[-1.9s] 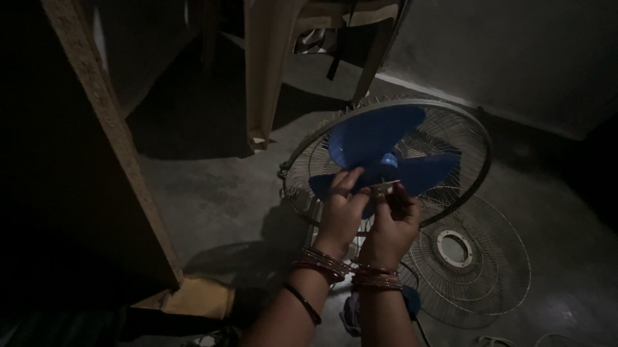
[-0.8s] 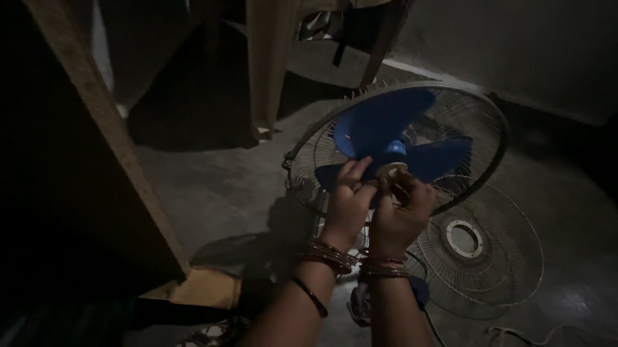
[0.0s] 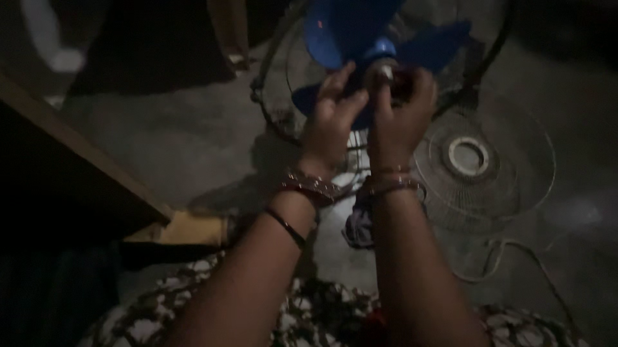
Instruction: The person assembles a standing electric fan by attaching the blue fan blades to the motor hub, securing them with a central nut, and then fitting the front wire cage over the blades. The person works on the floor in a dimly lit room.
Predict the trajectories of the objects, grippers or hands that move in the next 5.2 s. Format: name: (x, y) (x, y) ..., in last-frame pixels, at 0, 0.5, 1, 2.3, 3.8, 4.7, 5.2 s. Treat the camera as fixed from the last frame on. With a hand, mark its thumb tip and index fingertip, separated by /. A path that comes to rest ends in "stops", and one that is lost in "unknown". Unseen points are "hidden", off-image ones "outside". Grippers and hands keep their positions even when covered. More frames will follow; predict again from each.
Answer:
round white blade nut: (383, 73) (384, 70) (380, 67) (377, 68) (381, 75) (373, 63) hidden
blue three-blade fan propeller: (382, 55) (381, 59) (376, 56) (373, 56) (364, 65) (361, 54) (352, 54)
left hand: (360, 96)/(352, 67) (359, 95)/(352, 67) (354, 89)/(349, 64) (349, 83)/(349, 64) (343, 60)/(343, 31) (373, 81)/(366, 59) (370, 105)/(365, 54)
right hand: (382, 83)/(403, 70) (365, 86)/(375, 75) (361, 81)/(371, 72) (364, 83)/(374, 77) (378, 78)/(389, 78) (365, 82)/(374, 69) (391, 65)/(388, 66)

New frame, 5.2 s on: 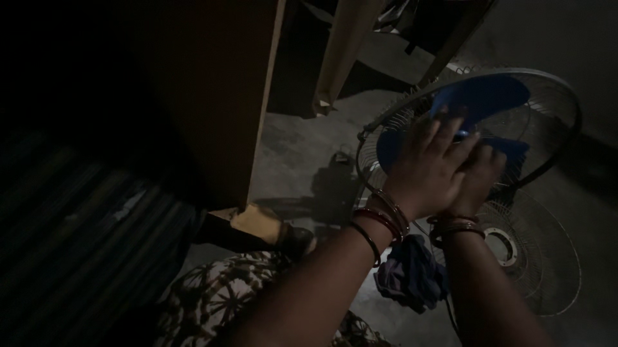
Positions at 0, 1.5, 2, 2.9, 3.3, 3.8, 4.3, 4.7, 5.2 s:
blue three-blade fan propeller: (461, 133) (463, 142) (464, 144) (463, 144) (460, 143) (462, 141) (453, 143) (458, 144) (451, 147)
left hand: (463, 173)/(471, 137) (431, 166)/(435, 149) (454, 160)/(436, 123) (457, 157)/(435, 131) (454, 159)/(432, 133) (450, 149)/(432, 133) (449, 158)/(429, 139) (449, 163)/(431, 140) (442, 158)/(430, 141)
right hand: (476, 150)/(471, 150) (453, 160)/(469, 157) (454, 159)/(466, 163) (460, 159)/(476, 158) (449, 158)/(459, 153) (448, 158)/(460, 154) (445, 162)/(452, 155) (446, 168)/(457, 160) (453, 166)/(465, 157)

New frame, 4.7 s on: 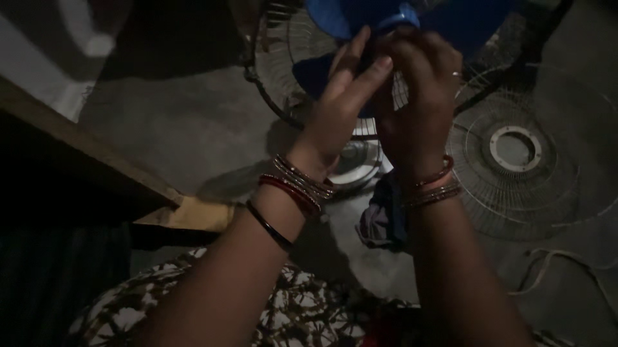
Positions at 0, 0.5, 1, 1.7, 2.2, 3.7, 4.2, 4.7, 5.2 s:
round white blade nut: (400, 36) (393, 53) (388, 44) (399, 51) (399, 51) (395, 48) (393, 49) stops
left hand: (377, 65)/(364, 31) (367, 60)/(367, 33) (362, 48)/(366, 36) (368, 45)/(369, 40) (368, 45)/(372, 42) (372, 49)/(368, 39) (371, 54)/(369, 38) (370, 53)/(368, 38) (390, 69)/(367, 35)
right hand: (385, 72)/(394, 55) (393, 66)/(408, 44) (408, 79)/(443, 36) (427, 98)/(459, 52) (398, 95)/(435, 58) (372, 99)/(431, 50) (369, 99)/(419, 52) (375, 98)/(421, 52) (366, 91)/(411, 47)

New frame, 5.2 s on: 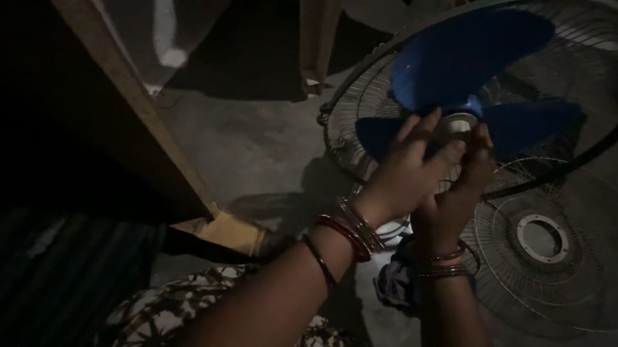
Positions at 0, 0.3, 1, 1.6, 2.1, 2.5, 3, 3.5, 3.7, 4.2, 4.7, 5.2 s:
blue three-blade fan propeller: (459, 111) (465, 111) (467, 113) (458, 109) (459, 109) (446, 112) (447, 108) (442, 114) stops
left hand: (462, 146)/(436, 109) (480, 181)/(468, 138) (438, 164)/(447, 96) (438, 141)/(407, 73) (458, 155)/(423, 109) (445, 143)/(411, 113) (435, 156)/(427, 112) (443, 166)/(417, 131) (452, 155)/(425, 125) (448, 148)/(428, 118) (441, 157)/(431, 120) (440, 161)/(428, 129)
right hand: (428, 157)/(479, 128) (439, 164)/(466, 143) (417, 163)/(476, 124) (413, 164)/(458, 126) (437, 158)/(477, 130) (447, 174)/(477, 136) (443, 170)/(471, 134) (442, 170)/(477, 135) (450, 172)/(480, 142) (451, 171)/(484, 139) (448, 174)/(485, 138) (447, 173)/(489, 141)

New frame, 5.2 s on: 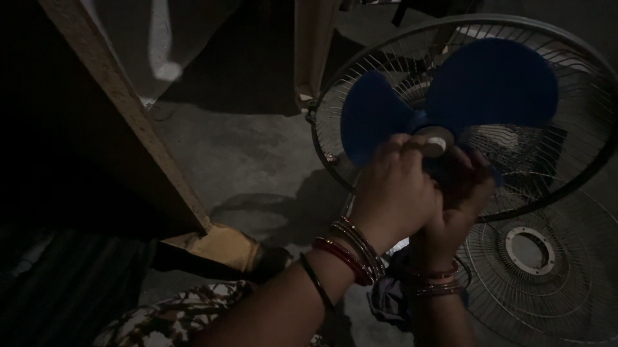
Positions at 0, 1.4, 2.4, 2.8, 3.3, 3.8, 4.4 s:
left hand: (425, 174)/(414, 143) (430, 166)/(413, 147) (406, 123)/(410, 134) (395, 117)/(417, 122) (434, 132)/(448, 155) (443, 132)/(458, 156) (434, 139)/(427, 130)
right hand: (433, 185)/(471, 154) (435, 185)/(464, 156) (435, 180)/(492, 154) (405, 175)/(456, 140) (398, 172)/(445, 145) (413, 169)/(436, 137) (432, 180)/(450, 148)

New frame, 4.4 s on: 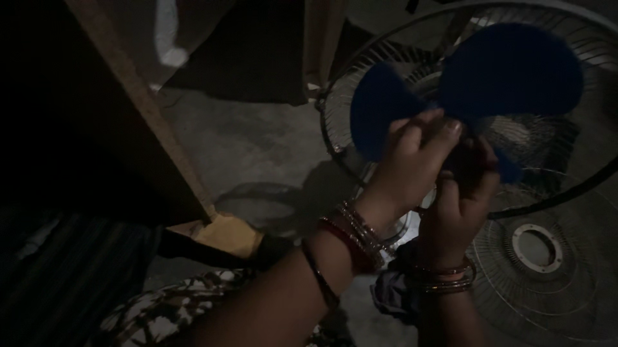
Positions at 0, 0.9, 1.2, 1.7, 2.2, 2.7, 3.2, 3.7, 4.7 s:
left hand: (455, 129)/(446, 121) (436, 152)/(431, 132) (433, 157)/(426, 135) (434, 161)/(424, 132) (431, 163)/(426, 137) (432, 162)/(427, 130) (435, 159)/(431, 128) (434, 158)/(428, 132) (439, 158)/(434, 130)

